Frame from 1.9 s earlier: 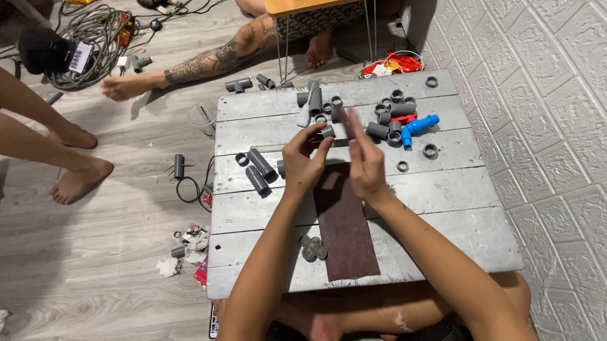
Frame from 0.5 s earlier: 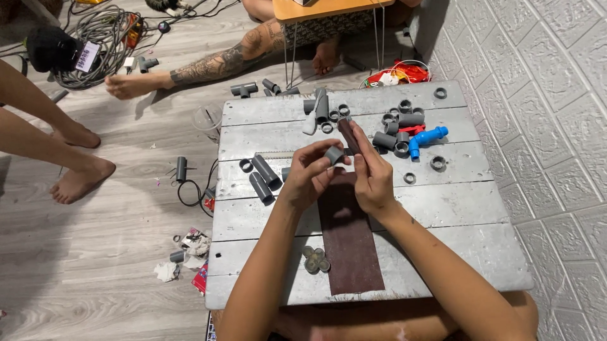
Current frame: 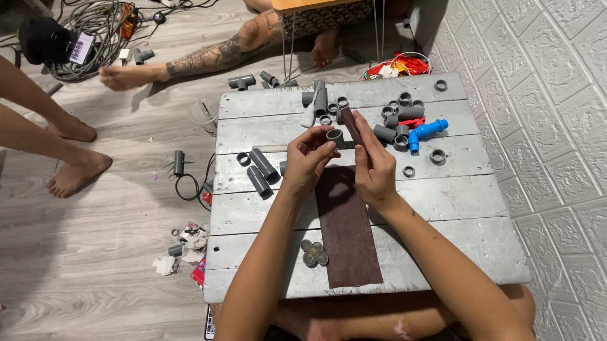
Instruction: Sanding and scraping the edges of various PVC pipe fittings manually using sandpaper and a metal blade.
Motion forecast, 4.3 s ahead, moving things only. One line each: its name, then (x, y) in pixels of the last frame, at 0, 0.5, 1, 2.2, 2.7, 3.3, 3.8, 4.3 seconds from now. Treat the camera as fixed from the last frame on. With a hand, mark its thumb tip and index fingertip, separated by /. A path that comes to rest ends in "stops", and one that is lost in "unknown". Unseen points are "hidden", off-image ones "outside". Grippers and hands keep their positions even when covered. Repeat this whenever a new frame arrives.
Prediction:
small folded brown sandpaper: (350, 125) (347, 126) (344, 128) (339, 131) (346, 130) (334, 133) (335, 134) (341, 130)
left hand: (333, 145)/(331, 129) (335, 140)/(333, 128) (344, 144)/(337, 125) (341, 141)/(333, 128) (347, 146)/(339, 133) (337, 143)/(330, 131) (334, 139)/(325, 128) (341, 142)/(333, 128)
right hand: (357, 144)/(355, 115) (353, 144)/(350, 118) (347, 146)/(346, 119) (348, 148)/(340, 126) (354, 143)/(346, 123) (344, 148)/(335, 126) (349, 147)/(338, 126) (348, 147)/(341, 121)

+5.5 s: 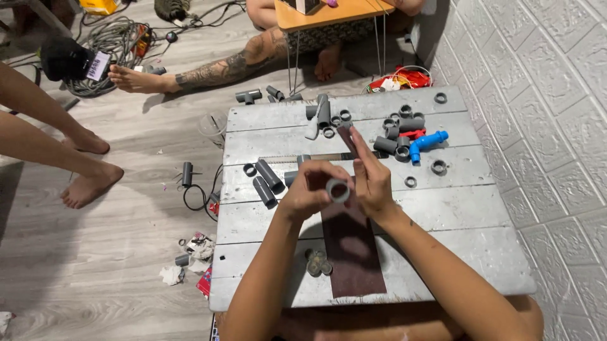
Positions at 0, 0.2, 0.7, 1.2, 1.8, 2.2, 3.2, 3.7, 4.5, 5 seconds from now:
short gray PVC pipe ring: (338, 190) (339, 202) (339, 176) (338, 148) (340, 150) (337, 151) (343, 155) (335, 149) stops
left hand: (331, 198)/(343, 177) (328, 214)/(345, 191) (331, 183)/(342, 164) (340, 154)/(335, 139) (344, 157)/(337, 140) (341, 157)/(332, 141) (345, 161)/(337, 148) (339, 156)/(330, 144) (336, 152)/(329, 137) (337, 151)/(331, 138)
right hand: (356, 157)/(353, 129) (353, 158)/(348, 131) (357, 161)/(350, 134) (348, 161)/(348, 133) (347, 161)/(346, 135) (348, 168)/(342, 140) (354, 172)/(341, 141) (351, 174)/(339, 143) (355, 156)/(356, 128) (343, 165)/(341, 135)

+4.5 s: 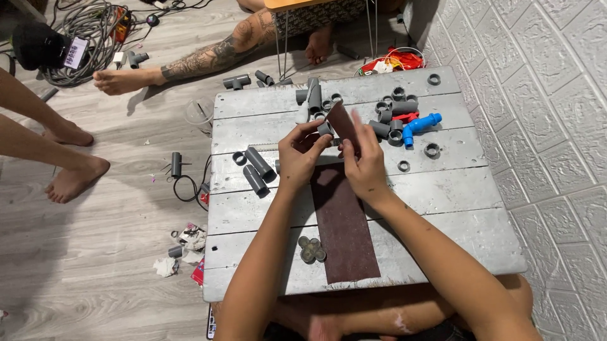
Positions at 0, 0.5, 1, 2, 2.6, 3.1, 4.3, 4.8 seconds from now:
small folded brown sandpaper: (341, 124) (337, 132) (335, 128) (333, 132) (333, 127) (330, 132) (338, 129) (339, 127)
right hand: (349, 140)/(349, 110) (337, 149)/(334, 118) (347, 146)/(339, 117) (334, 157)/(331, 126) (342, 149)/(334, 120) (339, 150)/(332, 125) (338, 150)/(336, 116) (344, 143)/(338, 115)

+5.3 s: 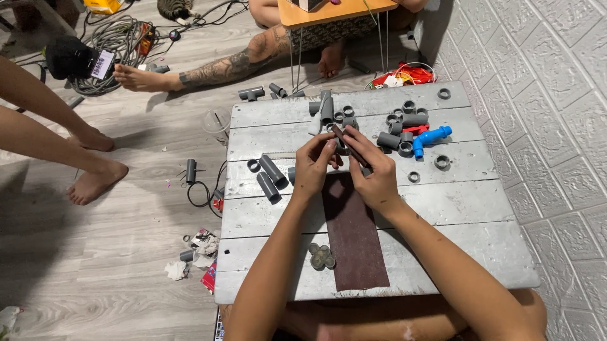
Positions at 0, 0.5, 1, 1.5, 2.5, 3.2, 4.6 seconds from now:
small folded brown sandpaper: (345, 144) (346, 148) (345, 141) (348, 140) (350, 142) (330, 137) (341, 135)
left hand: (333, 140)/(340, 135) (322, 135)/(332, 134) (342, 142)/(334, 130) (344, 146)/(337, 132) (351, 149)/(342, 135) (329, 134)/(339, 149) (341, 144)/(333, 127)
right hand: (350, 154)/(342, 135) (349, 155)/(340, 137) (351, 157)/(344, 130) (350, 158)/(353, 125) (349, 165)/(348, 126) (338, 171)/(332, 137) (346, 156)/(343, 131)

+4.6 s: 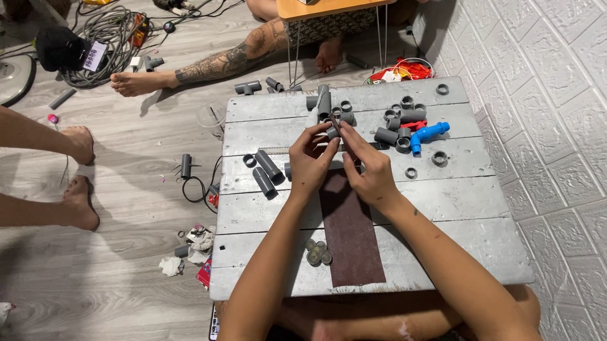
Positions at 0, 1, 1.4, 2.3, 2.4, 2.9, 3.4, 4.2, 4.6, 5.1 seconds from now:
small folded brown sandpaper: (339, 131) (340, 132) (339, 132) (342, 129) (342, 130) (342, 128) (342, 128) (347, 134) (343, 131) (363, 129)
right hand: (343, 153)/(340, 127) (352, 152)/(341, 127) (352, 152)/(341, 128) (352, 145)/(343, 123) (353, 146)/(343, 123) (350, 146)/(342, 123) (345, 150)/(342, 123) (351, 158)/(345, 123) (352, 160)/(344, 123) (359, 146)/(350, 115)

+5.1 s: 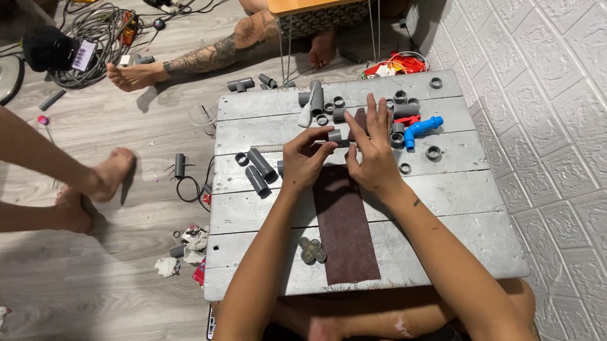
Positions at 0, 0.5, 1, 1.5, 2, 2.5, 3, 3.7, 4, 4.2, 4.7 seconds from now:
short gray PVC pipe ring: (335, 137) (338, 141) (341, 202) (341, 206) (341, 211) (351, 225) (361, 239) (342, 192) (336, 182) (340, 191) (351, 214)
left hand: (339, 141)/(333, 126) (336, 141)/(334, 128) (312, 141)/(326, 126) (396, 197)/(395, 167) (323, 228)/(326, 209) (376, 295)/(371, 259) (374, 296)/(371, 264) (374, 300)/(374, 266) (371, 301)/(372, 263) (369, 297)/(368, 262) (368, 294)/(368, 259)
right hand: (353, 143)/(343, 111) (337, 146)/(337, 128) (344, 208)/(333, 190) (381, 194)/(369, 200) (452, 223)/(462, 181) (350, 220)/(340, 207) (360, 240)/(353, 225) (341, 191)/(337, 181) (339, 185)/(332, 174) (355, 231)/(348, 218) (347, 186)/(343, 177)

